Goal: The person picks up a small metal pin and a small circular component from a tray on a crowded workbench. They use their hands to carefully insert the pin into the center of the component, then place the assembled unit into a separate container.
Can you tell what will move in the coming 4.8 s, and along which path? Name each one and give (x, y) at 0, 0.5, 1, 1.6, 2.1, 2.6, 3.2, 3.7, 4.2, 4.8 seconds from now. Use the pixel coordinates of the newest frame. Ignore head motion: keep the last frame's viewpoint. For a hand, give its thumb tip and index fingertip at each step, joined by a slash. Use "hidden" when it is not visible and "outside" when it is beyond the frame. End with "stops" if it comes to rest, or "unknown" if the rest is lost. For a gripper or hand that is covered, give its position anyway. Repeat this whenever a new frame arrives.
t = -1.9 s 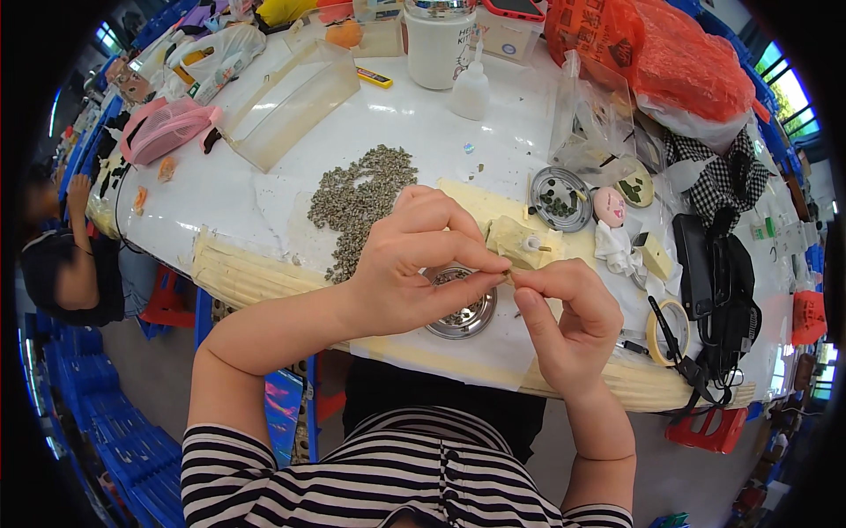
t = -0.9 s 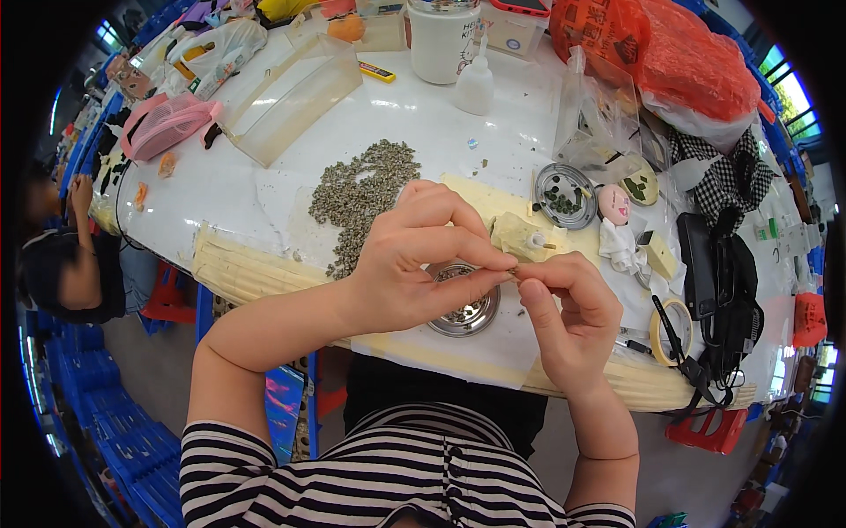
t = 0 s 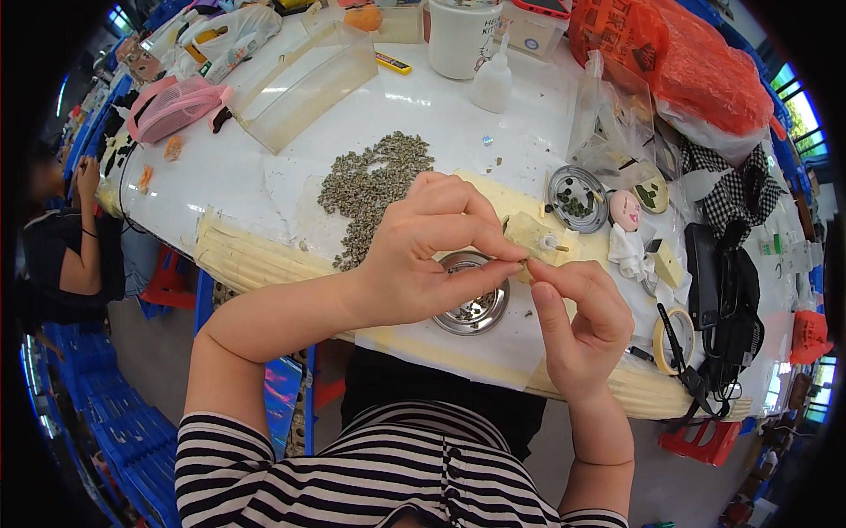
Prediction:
thin brass-ended pin: (562, 248) (562, 248) (562, 248) (562, 248) (562, 248) (562, 248) (559, 244) (580, 280) stops
right hand: (529, 287)/(533, 264) (534, 289)/(536, 264) (531, 286)/(527, 264) (526, 294)/(531, 261) (519, 290)/(518, 265) (538, 281)/(542, 261) (563, 252)/(577, 243) (581, 278)/(590, 275) (573, 275)/(584, 271) (575, 273)/(586, 271)

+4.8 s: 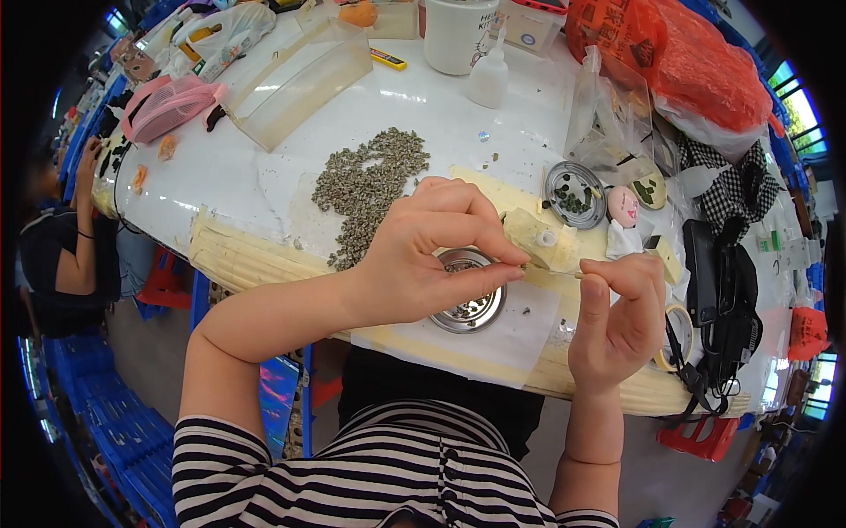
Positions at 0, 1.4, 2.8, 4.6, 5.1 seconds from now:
small grey metal component: (524, 267) (540, 299) (529, 269) (529, 268) (526, 256)
thin brass-ended pin: (575, 275) (559, 245) stops
left hand: (501, 279)/(516, 263) (514, 301)/(529, 293) (503, 280)/(518, 268) (500, 272)/(518, 261) (497, 263)/(517, 250)
right hand: (574, 271)/(585, 268) (529, 288)/(534, 279) (546, 275)/(537, 263) (520, 284)/(520, 258) (528, 281)/(533, 249)

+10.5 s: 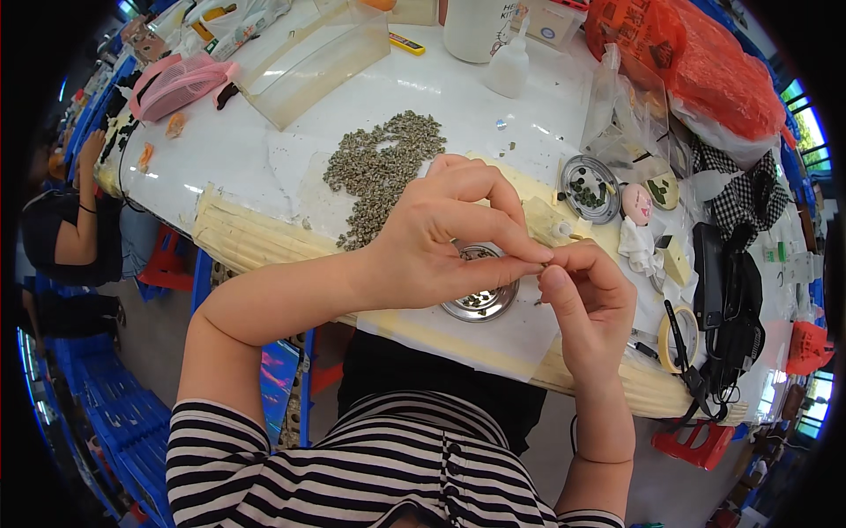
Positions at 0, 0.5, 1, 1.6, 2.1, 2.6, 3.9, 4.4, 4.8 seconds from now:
small grey metal component: (546, 264) (545, 252) (541, 256) (508, 280) hidden hidden hidden hidden hidden
small grey metal component: hidden hidden hidden hidden hidden hidden (537, 265) (535, 250) (535, 242)
left hand: (515, 269)/(539, 256) (516, 263)/(536, 249) (514, 271)/(527, 256) (492, 285)/(497, 281) (474, 207)/(478, 197) (432, 190)/(425, 182) (516, 276)/(532, 260) (513, 257)/(526, 242) (509, 250)/(523, 237)
right hand: (540, 275)/(539, 262) (552, 269)/(552, 251) (562, 266)/(558, 250) (571, 264)/(562, 252) (576, 262)/(566, 252) (575, 262)/(564, 252) (539, 271)/(531, 269) (547, 268)/(539, 254) (544, 269)/(542, 248)

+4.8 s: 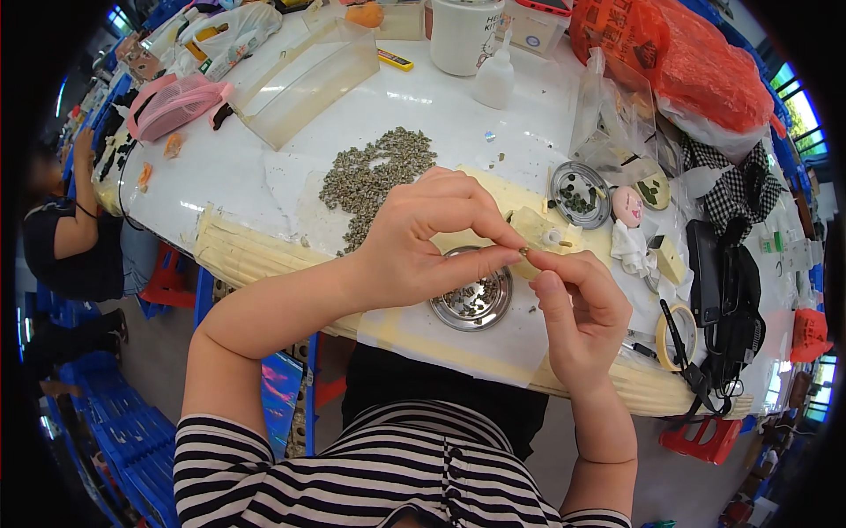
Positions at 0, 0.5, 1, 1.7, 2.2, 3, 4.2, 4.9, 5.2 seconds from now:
small grey metal component: (525, 251) (527, 267) (528, 268) (527, 265) (523, 259) (527, 265) (523, 254) (527, 261) (527, 262)
thin brass-ended pin: (566, 243) (566, 243) (566, 243) (566, 243) (566, 243) (566, 243) (566, 240) (584, 267) (584, 266)
left hand: (500, 259)/(512, 247) (511, 266)/(517, 260) (513, 275)/(516, 265) (507, 267)/(521, 253) (506, 264)/(518, 249) (505, 281)/(515, 266) (504, 262)/(520, 247) (506, 269)/(524, 253) (506, 269)/(524, 253)
right hand: (535, 277)/(532, 256) (523, 275)/(533, 259) (531, 271)/(537, 264) (529, 274)/(530, 264) (532, 273)/(535, 258) (525, 274)/(536, 263) (576, 249)/(585, 242) (589, 266)/(597, 260) (588, 266)/(596, 260)

